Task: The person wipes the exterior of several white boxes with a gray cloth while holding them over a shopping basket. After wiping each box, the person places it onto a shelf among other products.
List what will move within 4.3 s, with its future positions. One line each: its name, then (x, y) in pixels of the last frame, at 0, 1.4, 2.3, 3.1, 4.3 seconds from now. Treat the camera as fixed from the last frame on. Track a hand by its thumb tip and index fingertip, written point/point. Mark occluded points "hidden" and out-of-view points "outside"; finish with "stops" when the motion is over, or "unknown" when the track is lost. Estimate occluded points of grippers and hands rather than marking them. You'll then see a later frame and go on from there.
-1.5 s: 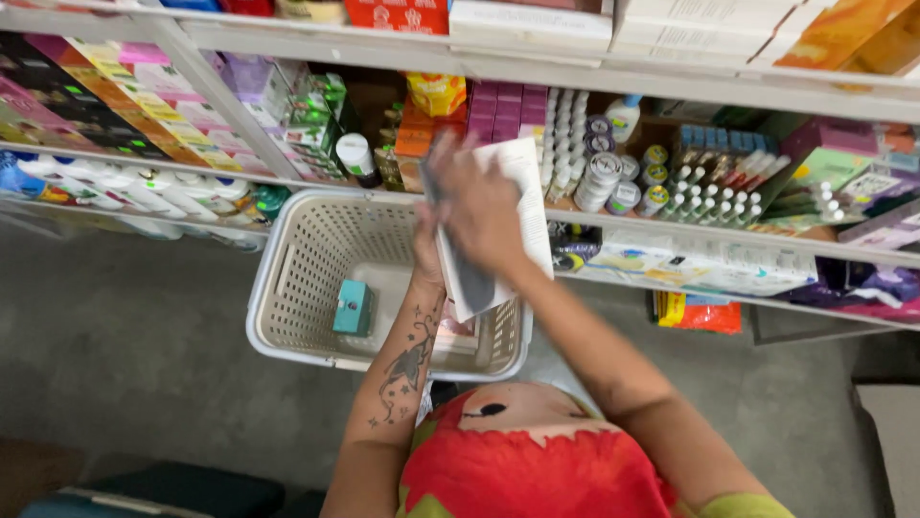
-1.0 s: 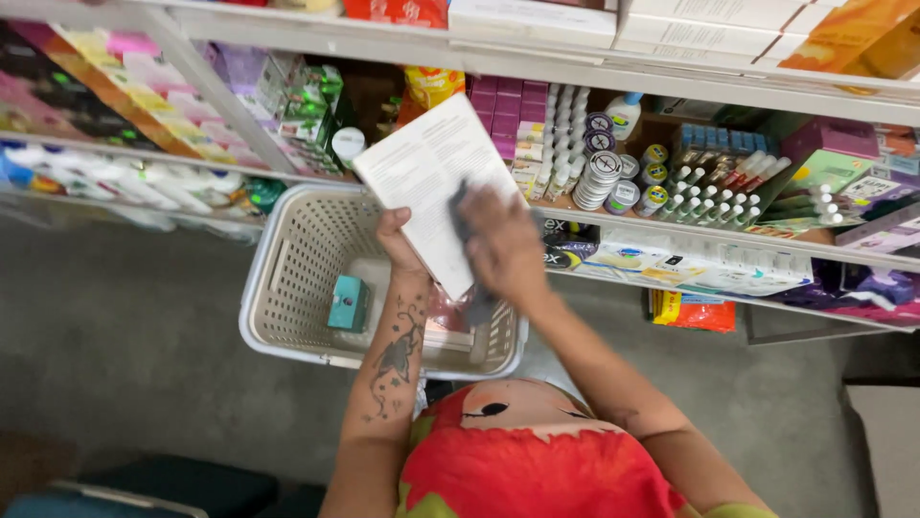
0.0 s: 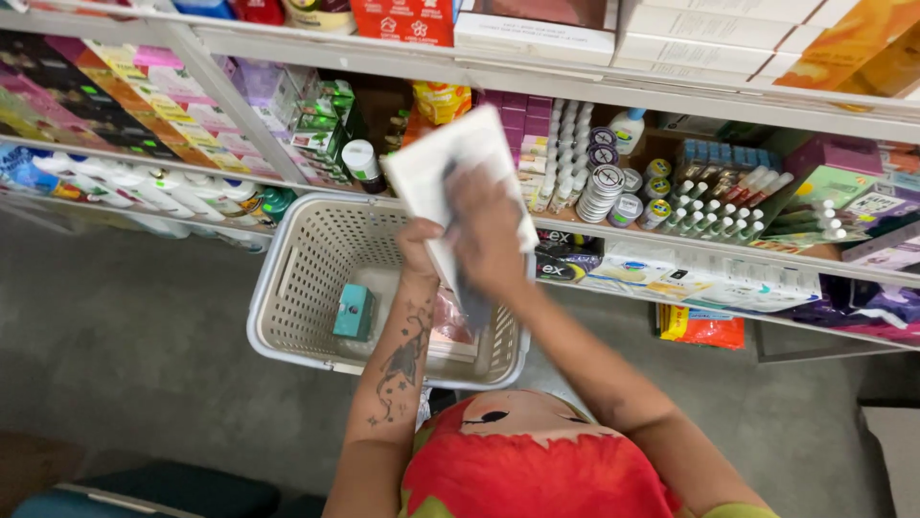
gray cloth: (466, 259) (453, 276) (447, 239) (441, 251) (444, 246)
white box with pink gua sha set: (460, 201) (479, 221) (454, 202) (493, 232) (463, 223)
left hand: (433, 236)/(450, 193) (385, 209)/(455, 199) (410, 196)/(438, 189) (456, 254)/(451, 228) (372, 205)/(424, 195)
right hand: (450, 231)/(449, 182) (415, 251)/(416, 185) (426, 218)/(451, 149) (405, 213)/(402, 174) (428, 204)/(420, 159)

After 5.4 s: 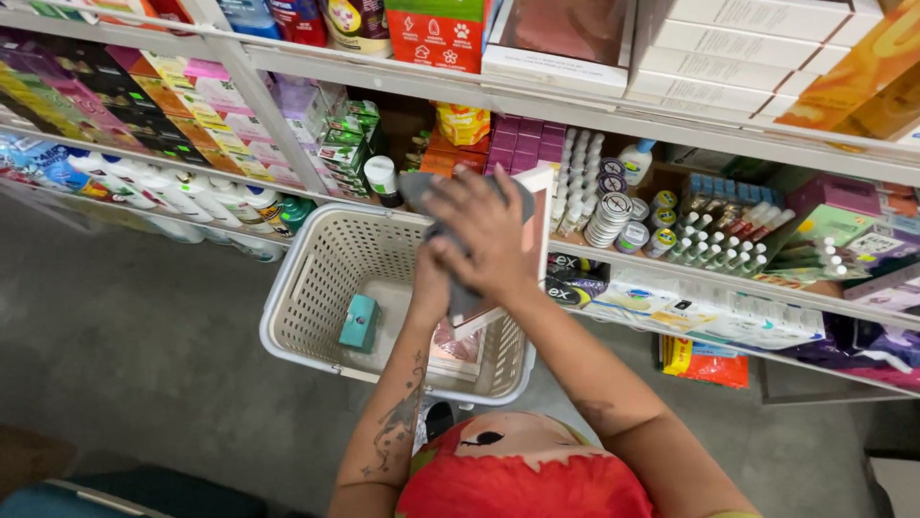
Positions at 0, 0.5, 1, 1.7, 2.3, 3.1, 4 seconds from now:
gray cloth: (457, 237) (487, 231) (502, 275) (454, 231) (454, 264) (500, 254) (404, 240)
white box with pink gua sha set: (503, 248) (475, 252) (440, 211) (427, 253) (421, 235) (428, 194) (410, 172)
left hand: (451, 245)/(462, 239) (461, 240)/(457, 233) (451, 219)/(374, 161) (362, 237)/(403, 183) (360, 217)/(394, 182) (414, 237)/(407, 218) (330, 184)/(376, 189)
right hand: (430, 245)/(420, 196) (480, 188)/(495, 138) (488, 266)/(499, 218) (439, 201)/(443, 149) (439, 273)/(436, 223) (512, 219)/(522, 218) (382, 283)/(373, 240)

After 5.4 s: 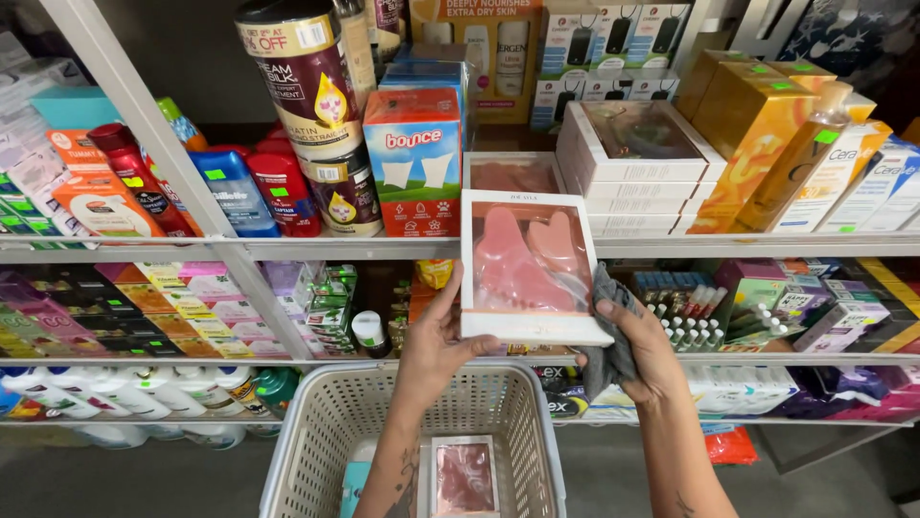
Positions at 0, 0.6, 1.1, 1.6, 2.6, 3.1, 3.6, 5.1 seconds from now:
gray cloth: (609, 338) (597, 325) (603, 282) (581, 236) (566, 233) (531, 302) (481, 451) (460, 392)
white box with pink gua sha set: (529, 266) (521, 255) (526, 229) (524, 190) (522, 180) (520, 202) stops
white box with pink gua sha set: (464, 478) (464, 478) (464, 478) (464, 478) (464, 478) (464, 478) (457, 454) (481, 397)
left hand: (504, 344)/(458, 262) (493, 326)/(449, 264) (502, 283)/(495, 254) (497, 247)/(506, 241) (494, 213)/(504, 208) (496, 296)/(477, 300) (445, 436)/(437, 441) (480, 420)/(461, 394)
right hand: (600, 305)/(594, 293) (588, 281)/(580, 278) (577, 307)/(582, 271) (574, 255)/(570, 247) (567, 256)/(564, 216) (518, 307)/(521, 278) (467, 427)/(476, 423) (447, 384)/(455, 338)

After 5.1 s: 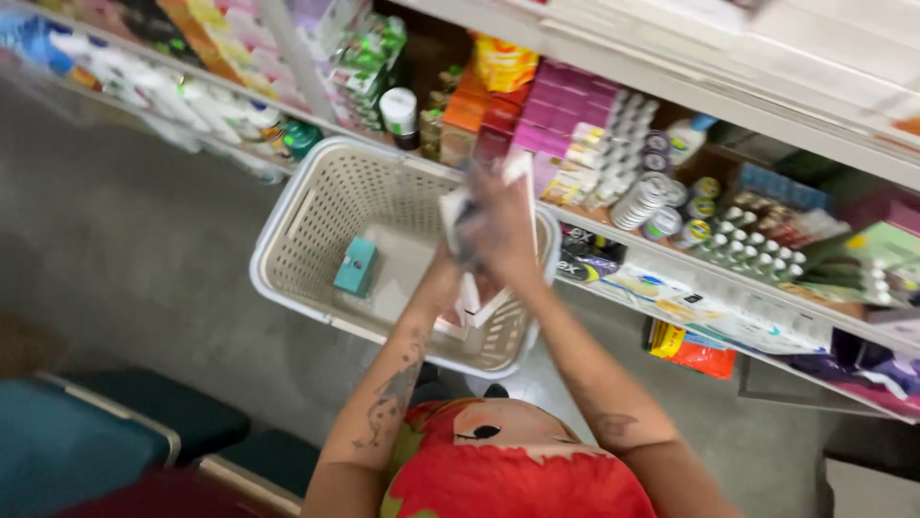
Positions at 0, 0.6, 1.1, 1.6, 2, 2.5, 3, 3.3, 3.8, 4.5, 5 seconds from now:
gray cloth: (469, 227) (527, 216) (528, 178) (466, 151) (510, 184) (575, 240) (449, 237) (504, 191) (507, 189) (571, 169) (589, 175)
white box with pink gua sha set: (492, 237) (515, 220) (480, 208) (477, 195) (458, 189) (502, 211) (498, 247) (454, 211) (543, 253) (519, 213) (527, 217)
left hand: (483, 259)/(473, 226) (440, 212)/(495, 210) (411, 182)/(472, 175) (427, 166)/(462, 166) (400, 150)/(443, 154) (425, 153)/(457, 156) (416, 238)/(459, 187) (394, 191)/(454, 173) (498, 223)/(528, 220) (471, 194)/(512, 186) (475, 196)/(512, 185)
right hand: (457, 214)/(484, 164) (511, 249)/(529, 197) (513, 208)/(539, 153) (443, 169)/(473, 113) (483, 205)/(518, 161) (542, 247)/(560, 212) (433, 302)/(438, 212) (478, 224)/(510, 157) (461, 219)/(495, 146) (549, 184)/(597, 127) (569, 171)/(618, 126)

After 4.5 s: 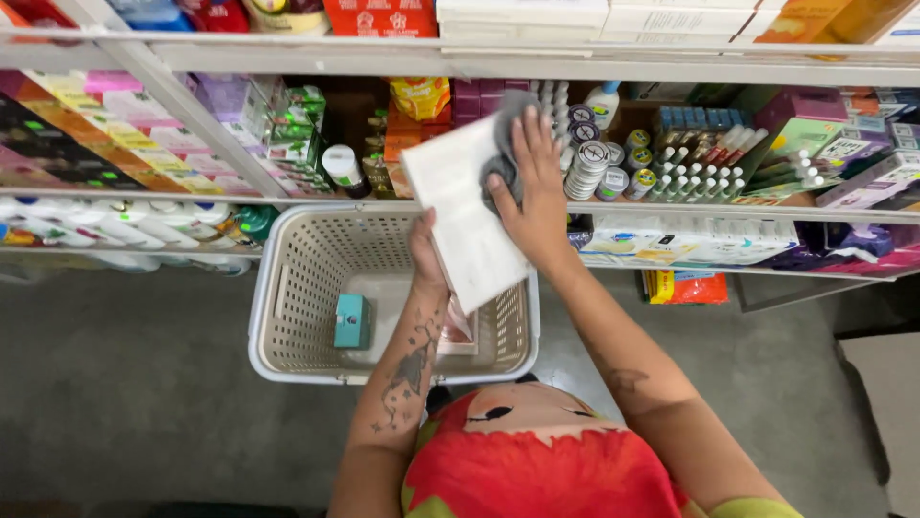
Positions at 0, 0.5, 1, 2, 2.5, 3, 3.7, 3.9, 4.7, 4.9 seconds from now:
gray cloth: (503, 161) (521, 162) (539, 219) (446, 177) (433, 223) (432, 183) (500, 212) (520, 239) (445, 203) (434, 223)
white box with pink gua sha set: (471, 211) (479, 213) (460, 165) (482, 225) (447, 192) (488, 224) (431, 209) (434, 202) (447, 248) (411, 234)
left hand: (426, 208)/(460, 191) (429, 208)/(461, 190) (479, 188)/(386, 142) (414, 191)/(462, 201) (363, 190)/(418, 183) (415, 214)/(460, 225) (366, 210)/(394, 197) (387, 192)/(323, 182) (412, 240)/(441, 212) (358, 225)/(396, 181)
right hand: (489, 179)/(513, 120) (503, 163)/(532, 113) (517, 252)/(538, 189) (419, 203)/(419, 141) (424, 259)/(425, 206) (430, 233)/(429, 169) (464, 213)/(473, 187) (496, 235)/(498, 205) (432, 196)/(428, 133) (429, 257)/(435, 189)

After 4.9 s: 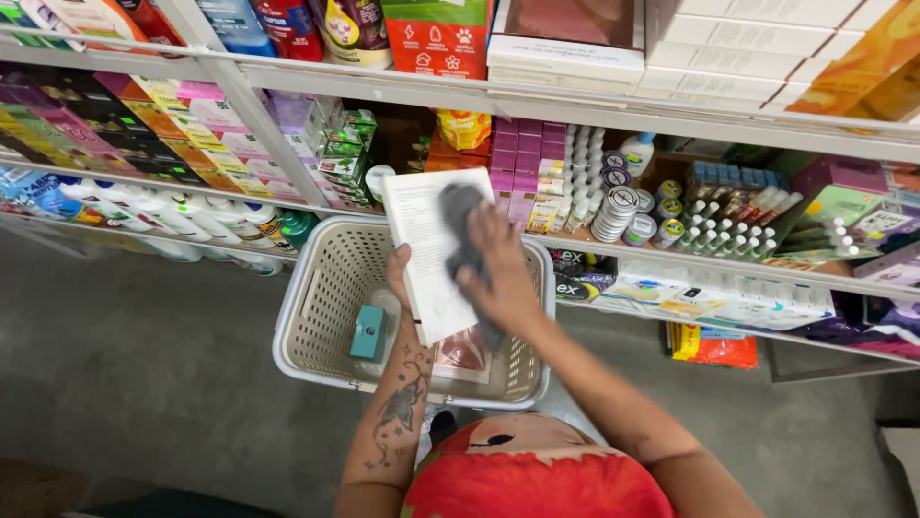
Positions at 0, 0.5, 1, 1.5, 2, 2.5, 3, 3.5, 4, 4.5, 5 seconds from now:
gray cloth: (466, 245) (480, 236) (482, 238) (542, 253) (483, 202) (433, 202) (441, 246) (480, 234) (478, 210) (510, 274) (432, 260)
white box with pink gua sha set: (443, 255) (439, 247) (463, 266) (463, 241) (473, 269) (480, 211) (477, 239) (488, 266) (453, 231) (434, 224) (451, 251)
left hand: (395, 241)/(434, 205) (391, 249)/(417, 210) (441, 227)/(466, 226) (451, 230)/(364, 186) (480, 257)/(471, 242) (409, 214)/(432, 211) (396, 226)/(427, 221) (435, 230)/(456, 230) (389, 212)/(426, 217) (406, 207)/(344, 193) (405, 265)/(431, 247)
right hand: (458, 275)/(469, 214) (472, 252)/(486, 200) (472, 252)/(482, 195) (520, 251)/(528, 237) (456, 210)/(464, 185) (427, 253)/(425, 199) (431, 280)/(426, 233) (460, 196)/(466, 182) (463, 239)/(474, 188) (480, 270)/(484, 236) (431, 273)/(414, 218)

